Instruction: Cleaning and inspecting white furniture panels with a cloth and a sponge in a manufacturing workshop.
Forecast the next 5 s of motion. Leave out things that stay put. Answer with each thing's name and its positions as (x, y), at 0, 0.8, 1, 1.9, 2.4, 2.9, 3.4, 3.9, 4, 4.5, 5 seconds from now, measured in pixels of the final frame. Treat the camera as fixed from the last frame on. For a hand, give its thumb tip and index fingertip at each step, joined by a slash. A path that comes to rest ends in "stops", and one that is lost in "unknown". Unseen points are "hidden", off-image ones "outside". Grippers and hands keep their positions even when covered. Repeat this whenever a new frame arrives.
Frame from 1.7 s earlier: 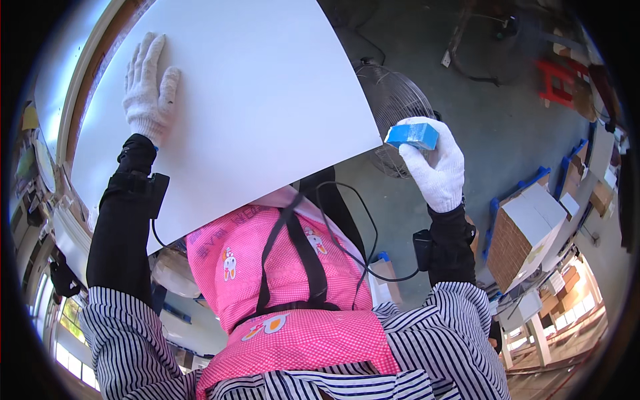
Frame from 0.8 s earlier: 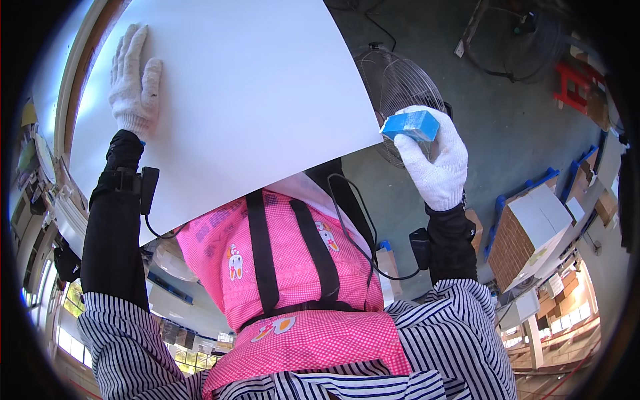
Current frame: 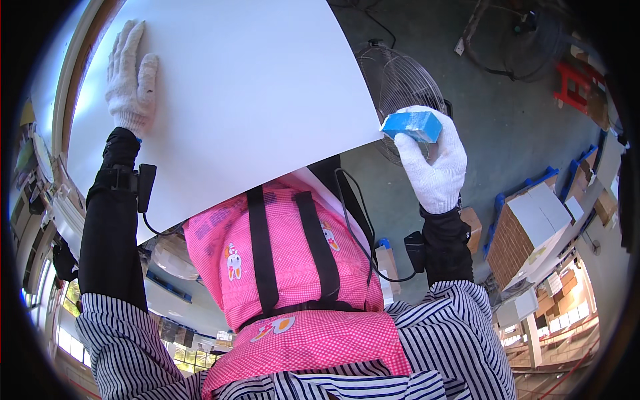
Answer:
blue sponge block: (412, 126) (414, 132) (413, 131) (413, 130) (418, 126) (413, 131) (419, 122) (415, 129) (410, 128) (410, 106) (398, 71)
left hand: (154, 55)/(143, 23) (153, 57)/(142, 24) (153, 55)/(143, 23) (151, 57)/(141, 24) (149, 57)/(141, 24) (146, 58)/(141, 24) stops
right hand: (399, 136)/(411, 113) (402, 138)/(416, 115) (398, 141)/(412, 116) (400, 139)/(417, 113) (403, 136)/(418, 111) (400, 142)/(412, 116) (404, 133)/(421, 106) (401, 139)/(417, 112) (399, 139)/(413, 112) (397, 118)/(412, 92) (383, 84)/(397, 55)

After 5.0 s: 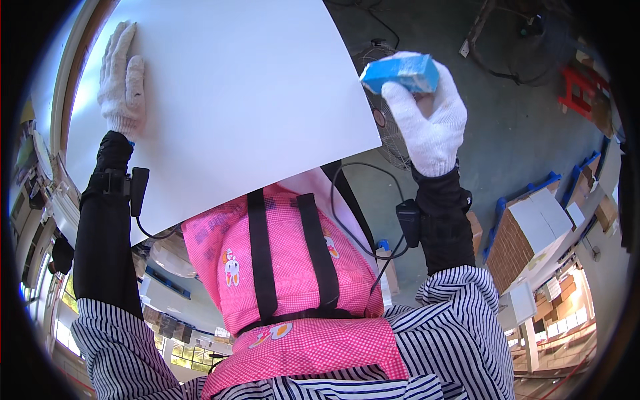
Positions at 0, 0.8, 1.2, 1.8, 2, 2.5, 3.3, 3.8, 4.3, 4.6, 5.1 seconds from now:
blue sponge block: (400, 75) (411, 112) (406, 105) (405, 95) (414, 133) (366, 36) (423, 147) (421, 135) (443, 116) (498, 111) (88, 208)
right hand: (383, 89)/(399, 58) (397, 124)/(412, 95) (392, 118)/(408, 91) (389, 109)/(403, 80) (403, 145)/(414, 115) (382, 50)/(368, 16) (435, 156)/(428, 131) (419, 150)/(426, 118) (442, 129)/(451, 103) (502, 115)/(503, 83) (91, 196)/(101, 95)

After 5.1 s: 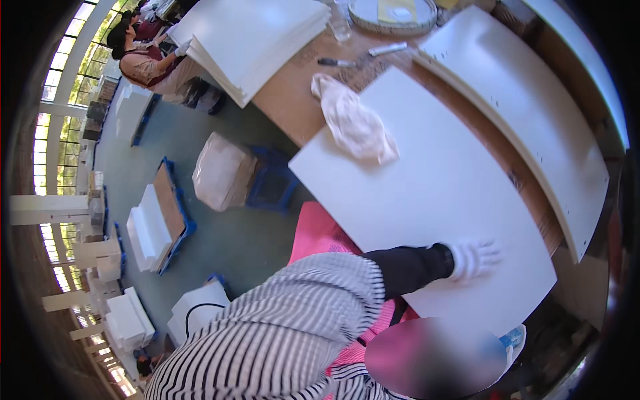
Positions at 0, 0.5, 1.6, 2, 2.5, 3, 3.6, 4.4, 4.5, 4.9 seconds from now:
large white furniture panel: (430, 205) (430, 205) (429, 243) (522, 159) (442, 208) (439, 215) (442, 232) stops
blue sponge block: (510, 341) (418, 48) (420, 29) stops
crumpled white cloth: (355, 123) (322, 78) (341, 81) stops
left hand: (481, 272)/(497, 263) (356, 124)/(361, 110) (327, 149)/(318, 152) (342, 28)/(327, 23) (308, 103)/(325, 97) (334, 164)/(341, 179) (280, 139)/(297, 151) (333, 146)/(322, 132) (327, 145)/(317, 129) (384, 138)/(387, 120)
right hand: (514, 352)/(527, 329) (422, 54)/(427, 60) (554, 313)/(540, 319) unknown

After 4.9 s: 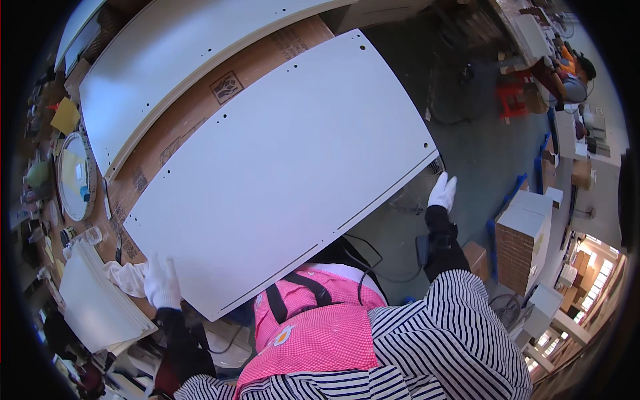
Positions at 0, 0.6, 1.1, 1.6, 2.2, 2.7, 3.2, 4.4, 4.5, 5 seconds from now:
large white furniture panel: (285, 175) (279, 163) (293, 158) (225, 15) (112, 171) (233, 178) (258, 186) (323, 166) (344, 164) (412, 220)
left hand: (168, 258)/(155, 250) (185, 140)/(173, 153) (179, 186)/(163, 208) unknown
right hand: (439, 173)/(445, 177) (304, 230)/(286, 234) (348, 225)/(322, 209) (506, 104)/(550, 74) unknown

